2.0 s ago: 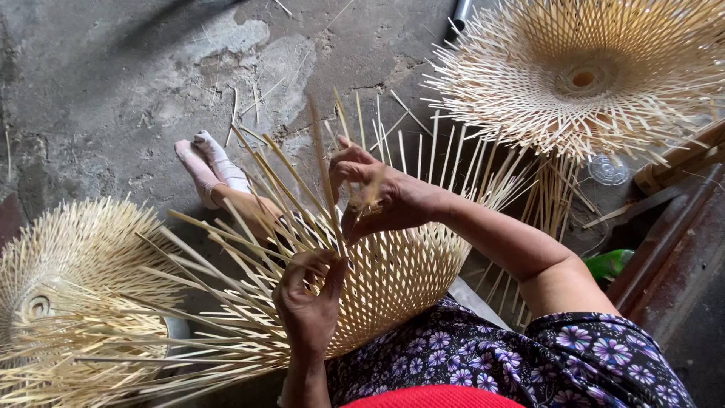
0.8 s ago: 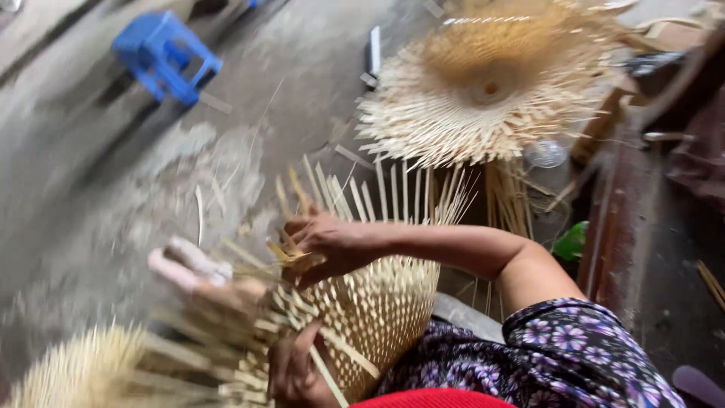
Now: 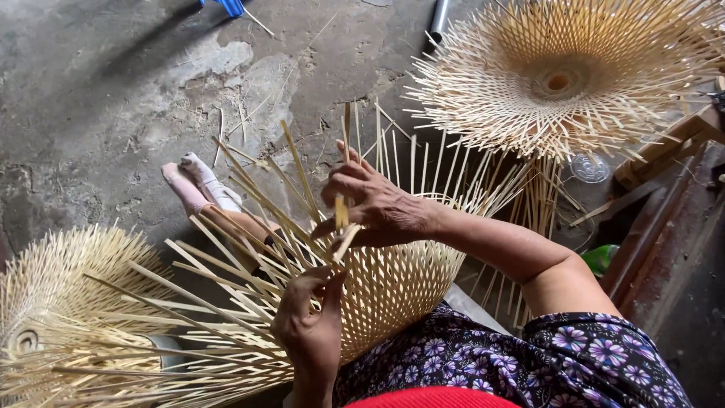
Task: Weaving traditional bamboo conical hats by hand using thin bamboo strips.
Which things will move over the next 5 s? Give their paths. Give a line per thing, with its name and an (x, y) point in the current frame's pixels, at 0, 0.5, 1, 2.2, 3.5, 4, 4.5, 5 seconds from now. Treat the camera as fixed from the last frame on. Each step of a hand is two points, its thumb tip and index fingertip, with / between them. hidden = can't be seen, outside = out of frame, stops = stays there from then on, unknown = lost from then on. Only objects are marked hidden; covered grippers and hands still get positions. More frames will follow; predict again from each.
partly woven bamboo hat: (368, 283) (365, 279) (343, 276) (360, 280) (356, 267) (371, 266) (383, 261) (345, 277)
left hand: (338, 275)/(327, 279) (335, 283)/(319, 271) (306, 307)/(268, 287) (327, 289)/(323, 287) (340, 283)/(332, 275) (346, 230)/(325, 230) (359, 236)/(348, 239) (337, 276)/(317, 271)
right hand: (338, 241)/(337, 233) (333, 234)/(323, 213) (331, 227)/(331, 218) (333, 246)/(314, 231) (340, 221)/(329, 203) (346, 203)/(341, 193) (368, 205)/(352, 184) (331, 240)/(313, 222)

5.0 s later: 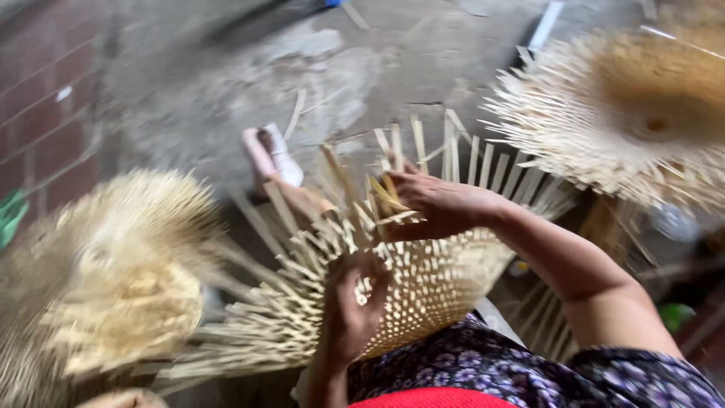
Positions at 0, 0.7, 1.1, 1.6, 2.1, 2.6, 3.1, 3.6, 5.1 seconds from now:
partly woven bamboo hat: (397, 278) (410, 280) (415, 284) (415, 286) (412, 286) (413, 284) (411, 288) (411, 281) (403, 282)
left hand: (389, 275)/(376, 264) (383, 275)/(398, 276) (395, 277)/(408, 272) (392, 275)/(386, 269) (390, 277)/(383, 269) (385, 273)/(386, 267) (389, 268)/(398, 264) (400, 273)/(404, 265) (349, 299)/(317, 274)
right hand: (391, 239)/(376, 219) (397, 247)/(391, 208) (388, 258)/(381, 237) (397, 253)/(400, 239) (385, 241)/(376, 211) (380, 229)/(382, 215) (380, 235)/(379, 187) (382, 244)/(378, 230) (394, 237)/(403, 223)

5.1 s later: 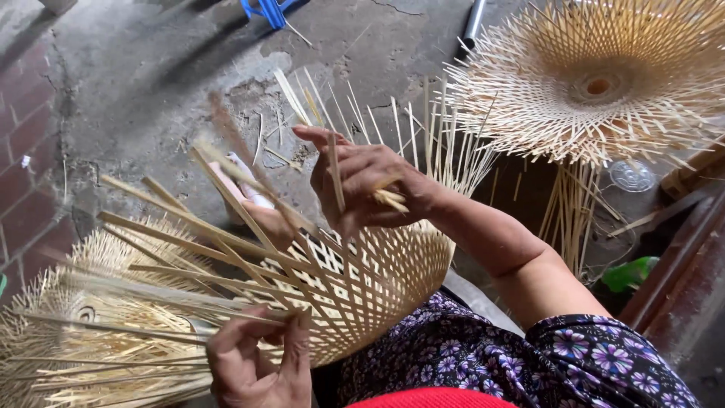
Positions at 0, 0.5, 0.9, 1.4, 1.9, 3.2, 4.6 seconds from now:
partly woven bamboo hat: (351, 278) (351, 284) (354, 284) (361, 277) (366, 279) stops
left hand: (304, 307)/(265, 290) (315, 287)/(295, 277) (316, 287)/(301, 270) (331, 280)/(318, 278) (338, 280)/(343, 271) (340, 283)/(345, 278) (351, 276)/(344, 272)
right hand: (330, 235)/(336, 220) (313, 219)/(327, 209) (308, 233)/(320, 222) (316, 223)/(317, 211) (331, 251)/(335, 226) (334, 240)/(330, 224) (333, 238)/(341, 222)

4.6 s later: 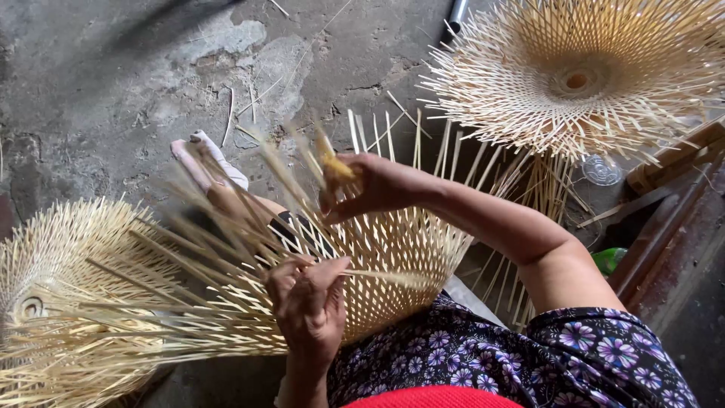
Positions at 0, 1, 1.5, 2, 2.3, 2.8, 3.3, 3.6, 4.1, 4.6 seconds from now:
partly woven bamboo hat: (368, 270) (365, 276) (366, 270) (342, 268) (346, 263) (351, 260) (359, 266) (361, 267) (359, 265) (358, 274)
left hand: (348, 266)/(342, 262) (345, 273)/(337, 268) (354, 270)/(344, 267) (287, 281)/(265, 259) (302, 273)/(283, 243) (314, 272)/(302, 270) (341, 271)/(333, 270) (328, 268)/(339, 266) (340, 269)/(343, 266) (345, 267)/(330, 256)
right hand: (332, 226)/(339, 210) (335, 230)/(351, 208) (335, 226)/(336, 208) (324, 212)/(326, 197) (323, 219)/(323, 204) (316, 218)/(318, 204) (334, 228)/(335, 212) (330, 243)/(333, 223) (335, 240)/(340, 223) (351, 238)/(336, 215)

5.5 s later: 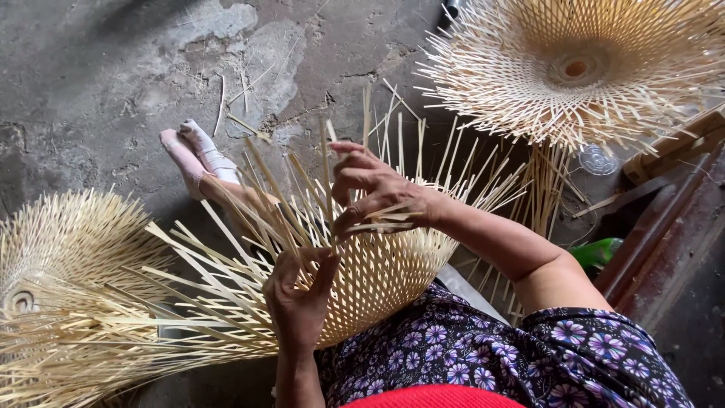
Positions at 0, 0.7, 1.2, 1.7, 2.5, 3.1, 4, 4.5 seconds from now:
partly woven bamboo hat: (357, 272) (363, 263) (370, 264) (373, 271) (361, 269) (360, 264) (364, 271) (346, 256)
left hand: (333, 261)/(329, 256) (324, 266)/(344, 259) (305, 280)/(310, 277) (332, 265)/(322, 252) (335, 261)/(327, 256) (333, 269)/(337, 267) (340, 259)/(331, 258) (297, 282)/(257, 258)
right hand: (340, 237)/(343, 221) (338, 216)/(334, 189) (330, 239)/(321, 221) (351, 237)/(340, 227) (334, 225)/(333, 196) (322, 215)/(318, 204) (329, 217)/(331, 196) (331, 203)/(339, 192)

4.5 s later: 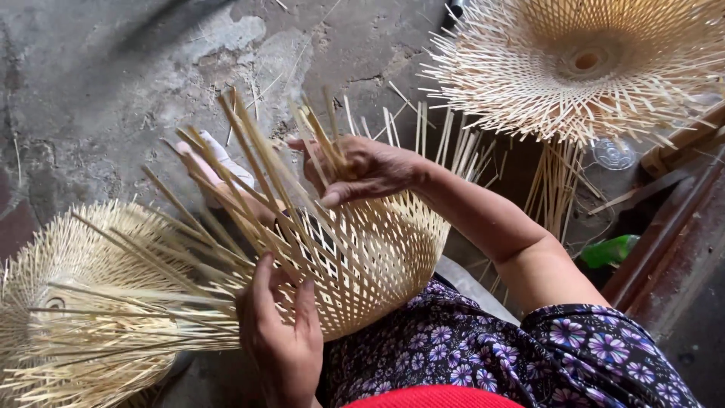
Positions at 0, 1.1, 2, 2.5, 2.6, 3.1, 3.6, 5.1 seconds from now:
partly woven bamboo hat: (346, 258) (364, 265) (362, 270) (361, 267) (359, 257) (364, 270) (360, 265) (350, 267)
left hand: (299, 284)/(260, 262) (348, 274)/(325, 272) (340, 275)/(334, 273) (344, 266)/(326, 269) (348, 266)/(343, 261) (337, 270)/(332, 263) (336, 263)/(329, 259) (313, 269)/(293, 269)
right hand: (329, 207)/(338, 196) (331, 216)/(328, 205) (330, 227)/(326, 197) (323, 228)/(316, 216) (321, 224)/(317, 217) (327, 221)/(317, 218) (333, 228)/(333, 220) (321, 214)/(332, 203)

